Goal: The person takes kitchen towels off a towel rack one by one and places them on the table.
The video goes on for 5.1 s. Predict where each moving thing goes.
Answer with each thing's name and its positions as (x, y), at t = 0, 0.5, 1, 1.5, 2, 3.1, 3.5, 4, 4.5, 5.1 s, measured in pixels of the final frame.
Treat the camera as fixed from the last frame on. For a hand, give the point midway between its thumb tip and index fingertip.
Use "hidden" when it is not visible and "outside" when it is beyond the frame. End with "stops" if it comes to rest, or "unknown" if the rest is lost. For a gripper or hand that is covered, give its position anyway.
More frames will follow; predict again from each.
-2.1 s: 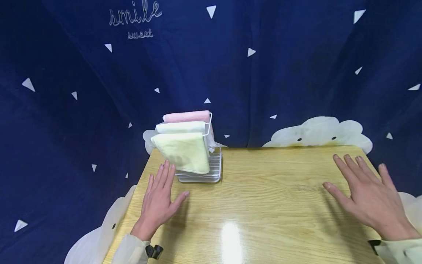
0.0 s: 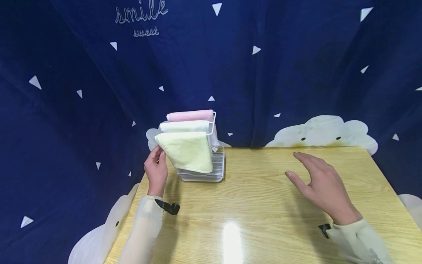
right hand: (292, 164) (268, 159) (245, 151) (228, 146) (216, 143) (194, 137) (189, 136) (183, 134) (181, 135) (185, 135)

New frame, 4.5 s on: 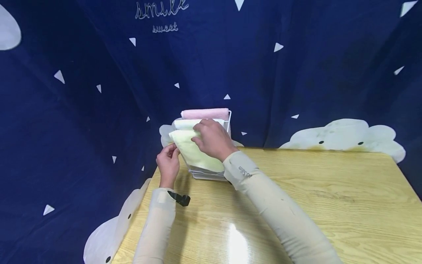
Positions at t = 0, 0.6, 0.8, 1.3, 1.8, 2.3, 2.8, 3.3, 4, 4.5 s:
pale yellow towel: (198, 150) (198, 150) (198, 150) (198, 149) (197, 146) (194, 141) (192, 137) (190, 131) (186, 124) (182, 120)
right hand: (195, 134) (200, 133) (200, 133) (200, 133) (198, 129) (195, 122) (194, 116) (193, 111) (192, 101) (189, 95)

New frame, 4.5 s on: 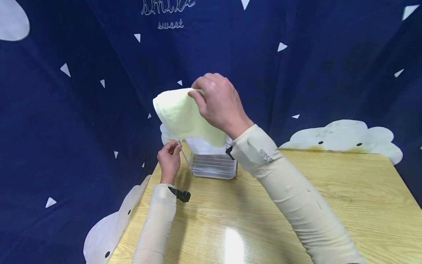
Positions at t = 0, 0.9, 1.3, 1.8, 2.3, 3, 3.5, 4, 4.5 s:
pale yellow towel: (188, 116) (188, 132) (192, 140) (196, 151) (200, 160) (206, 172) (208, 176) (211, 179) (212, 181)
right hand: (194, 92) (195, 103) (199, 113) (204, 126) (208, 139) (212, 154) (214, 159) (215, 164) (216, 166)

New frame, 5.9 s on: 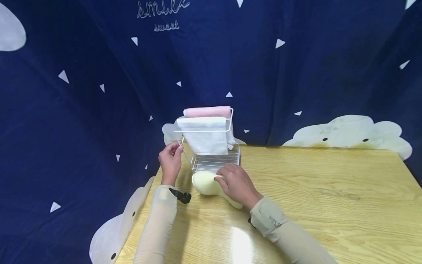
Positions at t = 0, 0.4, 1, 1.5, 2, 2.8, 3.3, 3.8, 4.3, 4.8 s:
pale yellow towel: (213, 186) (210, 189) (210, 197) (216, 201) (219, 206) (221, 210) (221, 212) (221, 216) stops
right hand: (218, 177) (217, 185) (215, 199) (214, 216) (216, 224) (223, 232) (226, 238) (224, 239) (221, 221) (219, 186)

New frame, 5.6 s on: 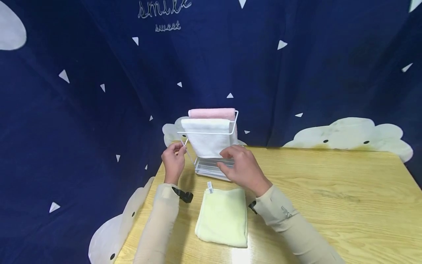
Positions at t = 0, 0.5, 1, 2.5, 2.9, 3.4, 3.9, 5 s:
right hand: (221, 160) (221, 151) (216, 137) (201, 123) (202, 122) (205, 122) (206, 124) (203, 116)

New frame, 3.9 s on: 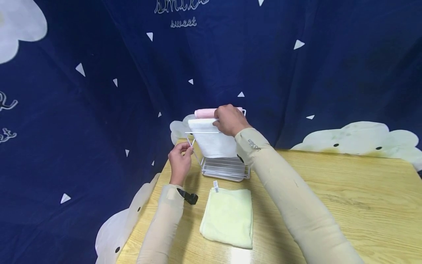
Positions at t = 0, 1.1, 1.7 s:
white towel: (215, 137) (213, 132) (211, 124)
right hand: (216, 122) (214, 114) (214, 104)

